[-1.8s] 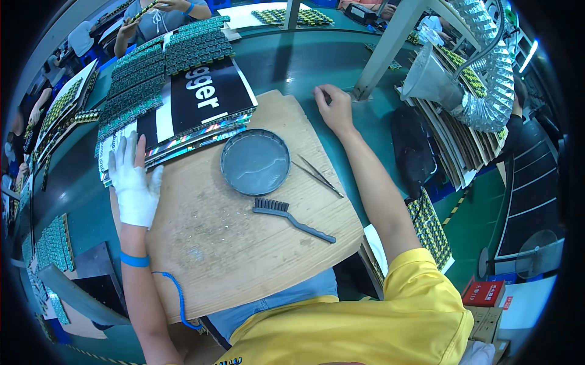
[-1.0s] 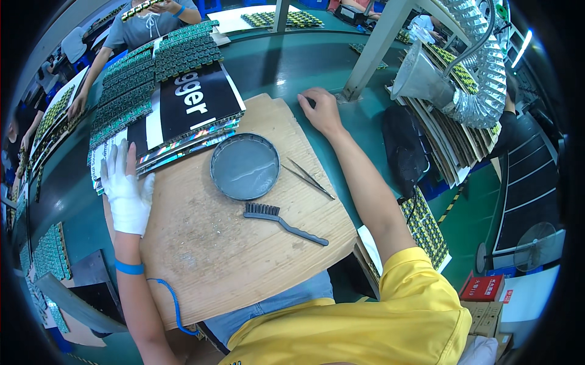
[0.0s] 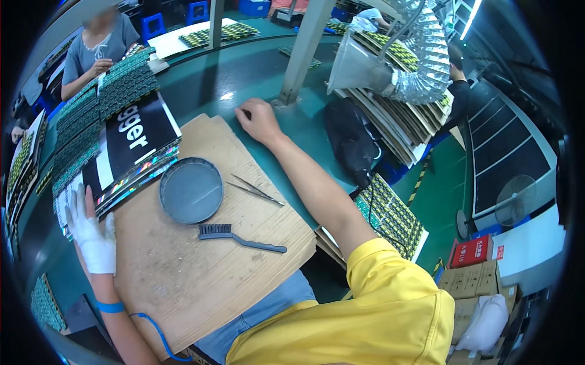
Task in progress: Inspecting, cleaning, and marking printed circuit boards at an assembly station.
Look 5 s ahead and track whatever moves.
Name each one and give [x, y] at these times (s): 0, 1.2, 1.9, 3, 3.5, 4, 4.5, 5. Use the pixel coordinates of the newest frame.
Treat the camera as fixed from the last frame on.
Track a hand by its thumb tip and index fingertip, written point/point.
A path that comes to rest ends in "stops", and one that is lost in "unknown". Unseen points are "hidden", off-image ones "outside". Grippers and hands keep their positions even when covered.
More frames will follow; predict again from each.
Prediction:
right hand: [239, 111]/[241, 111] [244, 109]/[248, 106] [246, 102]/[253, 101] [329, 146]/[331, 136] [344, 153]/[355, 142] [347, 148]/[350, 140] [352, 163]/[357, 153] [358, 152]/[366, 135]

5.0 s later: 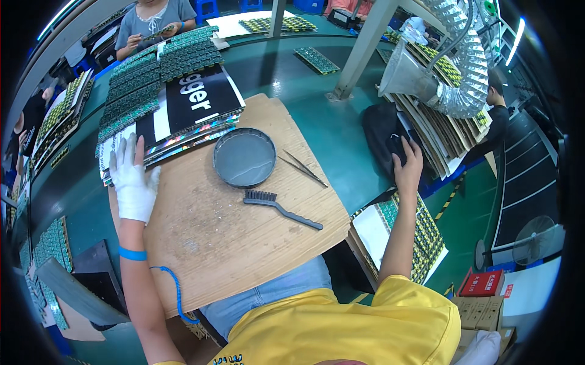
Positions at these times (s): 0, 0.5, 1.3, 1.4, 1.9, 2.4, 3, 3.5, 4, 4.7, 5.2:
green circuit board panel with yellow components: [317, 60] [317, 60] [317, 60] [317, 60] [307, 58] [262, 112] [182, 274] [206, 229] [212, 232] [222, 228] [219, 233]
black cleaning brush: [281, 208] [281, 208] [281, 208] [281, 208] [281, 208] [281, 208] [281, 202] [267, 161] [266, 163] [205, 233] [188, 272]
left hand: [152, 169]/[140, 135] [153, 169]/[141, 136] [155, 170]/[141, 136] [153, 171]/[139, 137] [158, 171]/[143, 139] [145, 178]/[139, 136] [146, 307]/[144, 279] [145, 261]/[164, 236] [142, 262]/[166, 232] [140, 261]/[161, 228] [138, 261]/[159, 227]
right hand: [395, 152]/[404, 138] [392, 149]/[401, 134] [339, 99]/[342, 81] [310, 82]/[316, 65] [299, 70]/[323, 53] [278, 176]/[305, 89] [288, 214]/[290, 196] [282, 160]/[279, 152] [278, 169]/[274, 161] [233, 250]/[206, 241] [232, 267]/[197, 259]

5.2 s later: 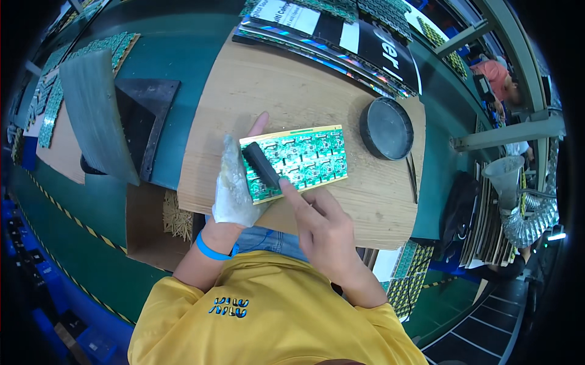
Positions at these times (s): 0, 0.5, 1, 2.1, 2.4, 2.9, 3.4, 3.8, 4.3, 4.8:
green circuit board panel with yellow components: [294, 162] [297, 165] [296, 163] [295, 162] [297, 160] [300, 163] [300, 165] [193, 219] [84, 127] [85, 114]
black cleaning brush: [277, 183] [402, 150] [285, 198] [308, 191] [284, 182] [361, 162] [375, 175] [385, 185] stops
left hand: [227, 131]/[271, 116] [228, 132]/[278, 128] [231, 139]/[266, 135] [250, 154]/[267, 142] [233, 135]/[278, 133] [237, 133]/[288, 132] [224, 156]/[271, 141] [162, 209]/[232, 199] [94, 122]/[70, 129] [95, 110]/[73, 109]
right hand: [319, 209]/[299, 179] [412, 166]/[412, 147] [310, 237]/[296, 205] [348, 217]/[340, 185] [315, 219]/[293, 188] [370, 188]/[367, 163] [370, 171]/[377, 153] [212, 168]/[208, 129] [196, 189]/[191, 179] [200, 191]/[194, 183]

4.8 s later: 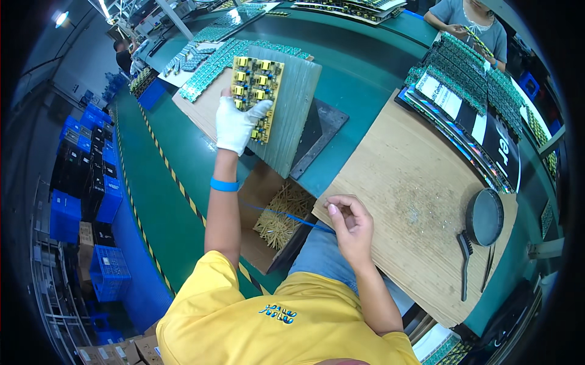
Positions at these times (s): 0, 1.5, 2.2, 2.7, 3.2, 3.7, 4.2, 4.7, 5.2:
green circuit board panel with yellow components: [254, 99] [250, 202] [260, 156] [252, 95] [254, 92] [216, 150] [403, 203] [426, 201] [429, 204]
metal tweezers: [488, 268] [488, 268] [488, 268] [488, 268] [488, 268] [488, 268] [488, 268] [507, 255] [485, 229]
left hand: [270, 101]/[245, 88] [224, 193]/[228, 183] [244, 154]/[260, 147] [265, 100]/[235, 96] [261, 92]/[237, 84] [220, 150]/[214, 143] [399, 205]/[402, 176] [439, 185]/[434, 184] [443, 175]/[437, 186]
right hand: [333, 208]/[331, 200] [263, 171]/[264, 161] [277, 197]/[283, 180] [316, 185]/[317, 171] [321, 183]/[319, 175] [324, 189]/[325, 174] [481, 253]/[490, 249] [510, 257]/[513, 249] [474, 237]/[474, 219]

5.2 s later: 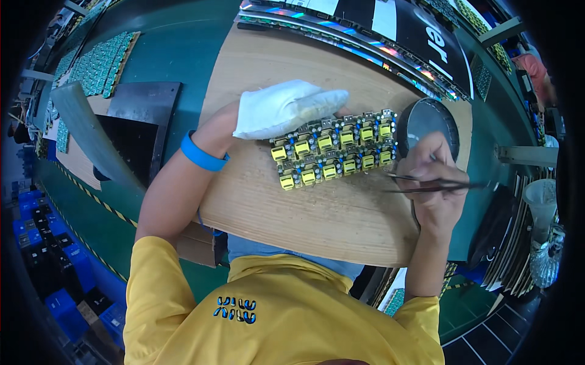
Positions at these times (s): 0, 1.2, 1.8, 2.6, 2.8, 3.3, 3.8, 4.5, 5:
metal tweezers: [434, 185] [365, 189] [370, 185] [371, 197] [379, 195] [381, 190] [382, 199] [400, 167] [403, 161]
left hand: [340, 105]/[341, 116] [329, 112]/[344, 103] [324, 117]/[347, 100] [337, 128]/[341, 121] [336, 129]/[342, 121] [335, 127]/[341, 122] [334, 128]/[340, 122] [329, 132]/[335, 125] [330, 130]/[335, 122]
right hand: [418, 196]/[411, 165] [350, 176]/[355, 163] [355, 174]/[359, 160] [359, 178]/[356, 160] [367, 175]/[366, 160] [367, 173]/[366, 163] [361, 178]/[359, 162] [381, 159]/[387, 150] [385, 154]/[392, 147]

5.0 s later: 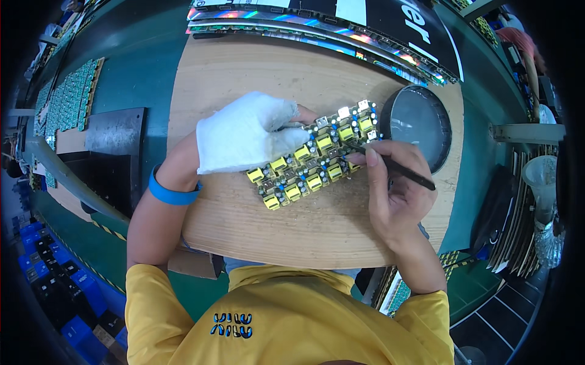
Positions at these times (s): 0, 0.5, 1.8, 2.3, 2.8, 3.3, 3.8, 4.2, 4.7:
green circuit board panel with yellow components: [313, 155] [312, 155] [309, 157] [310, 159] [311, 157] [309, 159] [307, 101] [329, 64] [252, 53]
metal tweezers: [390, 165] [413, 162] [382, 184] [402, 159] [405, 152] [429, 151] [412, 184] [331, 176] hidden
left hand: [305, 137]/[312, 125] [307, 132]/[309, 128] [308, 158]/[310, 128] [312, 155]/[311, 131] [313, 150]/[312, 125] [312, 110]/[308, 118] [286, 78]/[296, 67] [292, 61]/[296, 34] [231, 30]/[279, 33]
right hand: [369, 156]/[377, 148] [394, 148]/[399, 140] [372, 163]/[370, 158] [386, 146]/[385, 136] [391, 141]/[391, 132] [420, 139]/[426, 127] [401, 156]/[413, 147] [368, 128]/[373, 100] [261, 69]/[290, 67]

